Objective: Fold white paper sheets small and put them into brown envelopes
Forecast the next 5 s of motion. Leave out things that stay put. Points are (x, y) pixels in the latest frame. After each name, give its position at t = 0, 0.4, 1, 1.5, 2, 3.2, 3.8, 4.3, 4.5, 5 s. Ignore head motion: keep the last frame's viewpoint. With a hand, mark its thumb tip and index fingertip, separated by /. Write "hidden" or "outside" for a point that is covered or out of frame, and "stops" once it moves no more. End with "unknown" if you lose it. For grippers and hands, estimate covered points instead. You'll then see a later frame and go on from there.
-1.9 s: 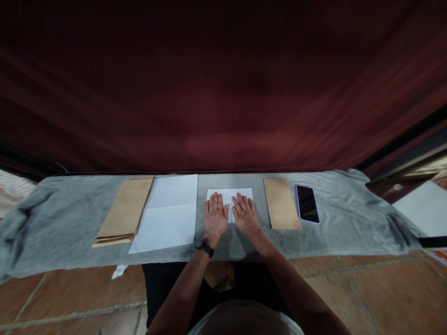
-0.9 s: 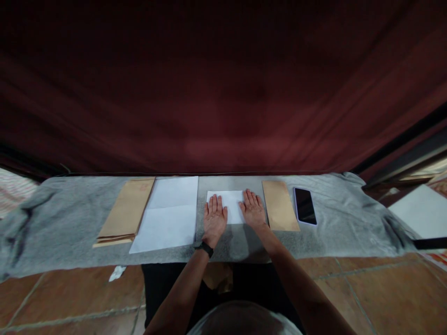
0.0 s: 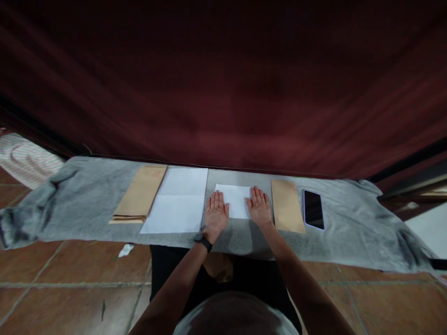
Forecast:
folded white paper sheet: (235, 202) (235, 202) (235, 202) (235, 202) (235, 202) hidden (241, 207) stops
left hand: (227, 205)/(222, 193) (235, 220)/(236, 206) (236, 221)/(236, 208) (235, 222)/(236, 207) (233, 221)/(232, 207) (231, 222)/(230, 207) (223, 230)/(238, 218) (228, 233)/(238, 225) stops
right hand: (248, 200)/(252, 189) (247, 201)/(251, 190) (243, 220)/(247, 205) (247, 220)/(252, 206) (244, 216)/(249, 203) unknown

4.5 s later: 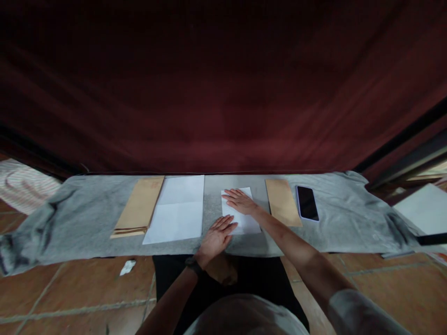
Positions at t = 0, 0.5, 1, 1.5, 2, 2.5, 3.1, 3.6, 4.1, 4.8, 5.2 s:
left hand: (229, 235)/(238, 225) (230, 235)/(238, 226) (226, 220)/(231, 215) (225, 221)/(226, 219) (217, 219)/(216, 215) (233, 228)/(231, 224) (231, 211)/(228, 200) (230, 212)/(227, 200) (238, 211)/(237, 200) (228, 216)/(225, 204) (239, 238)/(237, 223)
right hand: (229, 203)/(223, 198) (238, 214)/(233, 204) (271, 216)/(268, 206) (253, 213)/(256, 216) (251, 219)/(244, 224) (242, 225)/(240, 213) (243, 224)/(240, 213) (237, 208)/(237, 198) (242, 207)/(243, 195) (239, 226)/(239, 213) (244, 227)/(245, 213)

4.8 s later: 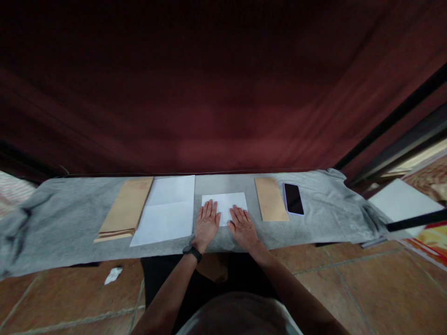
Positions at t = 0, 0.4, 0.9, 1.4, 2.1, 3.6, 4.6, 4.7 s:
left hand: (218, 215)/(215, 204) (229, 236)/(227, 221) (231, 224)/(229, 212) (229, 207)/(226, 197) (223, 212)/(222, 202) (218, 208)/(213, 197) (230, 239)/(229, 221) (231, 240)/(229, 221)
right hand: (230, 225)/(230, 212) (235, 225)/(236, 211) (236, 224)/(236, 211) (234, 225)/(236, 211) (227, 210)/(226, 201) (232, 214)/(235, 202) (233, 230)/(233, 216) (233, 231)/(232, 218)

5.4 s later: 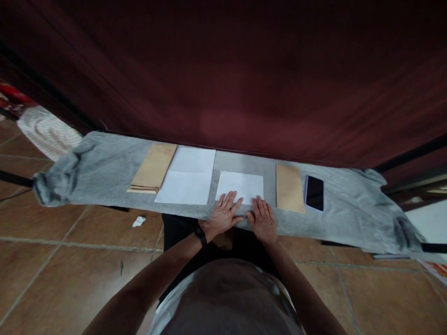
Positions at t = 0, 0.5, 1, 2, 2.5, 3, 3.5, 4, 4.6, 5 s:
folded white paper sheet: (240, 188) (240, 188) (240, 188) (240, 188) (240, 188) (241, 187) (252, 165) (243, 191) stops
left hand: (242, 219)/(242, 199) (240, 219)/(239, 198) (240, 220)/(238, 199) (240, 185)/(239, 174) (241, 185)/(237, 174) (241, 187)/(238, 175) (227, 180)/(227, 167) (249, 197)/(254, 190) (244, 183)/(247, 174) (239, 200)/(241, 191)
right hand: (249, 214)/(253, 200) (251, 214)/(259, 199) (243, 203)/(243, 192) (248, 199)/(251, 188) (260, 188)/(263, 184) (256, 188)/(254, 189) (261, 185)/(255, 177) (247, 214)/(240, 208) stops

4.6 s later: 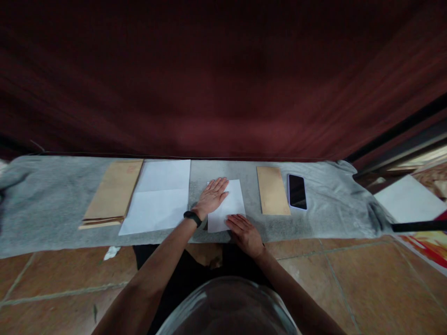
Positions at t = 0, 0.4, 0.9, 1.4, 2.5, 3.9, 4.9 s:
left hand: (226, 194)/(229, 183) (222, 215)/(224, 203) (211, 229)/(223, 221) (209, 230)/(218, 218) (209, 232)/(218, 219) (212, 199)/(211, 202) (213, 193)/(208, 194)
right hand: (233, 232)/(224, 224) (233, 230)/(224, 223) (234, 231)/(224, 225) (245, 229)/(234, 222) (248, 229)/(236, 221) (243, 203)/(241, 206) (239, 194)/(242, 188)

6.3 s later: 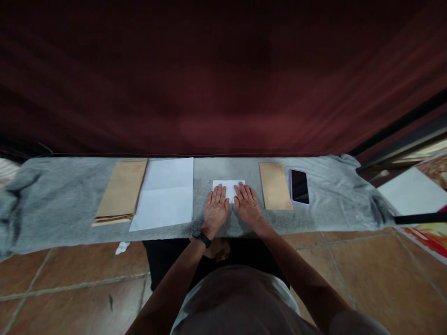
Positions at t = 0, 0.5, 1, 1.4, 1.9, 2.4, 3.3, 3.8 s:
left hand: (227, 201)/(225, 188) (227, 200)/(225, 188) (231, 195)/(227, 183) (227, 196)/(225, 183) (226, 198)/(219, 185) (233, 212)/(234, 197) (227, 206)/(223, 190) (227, 213)/(228, 199)
right hand: (236, 199)/(235, 188) (235, 200)/(233, 189) (239, 200)/(237, 188) (230, 196)/(228, 186) (238, 196)/(239, 183) (238, 196)/(239, 183) (240, 177)/(236, 177) (241, 206)/(237, 206)

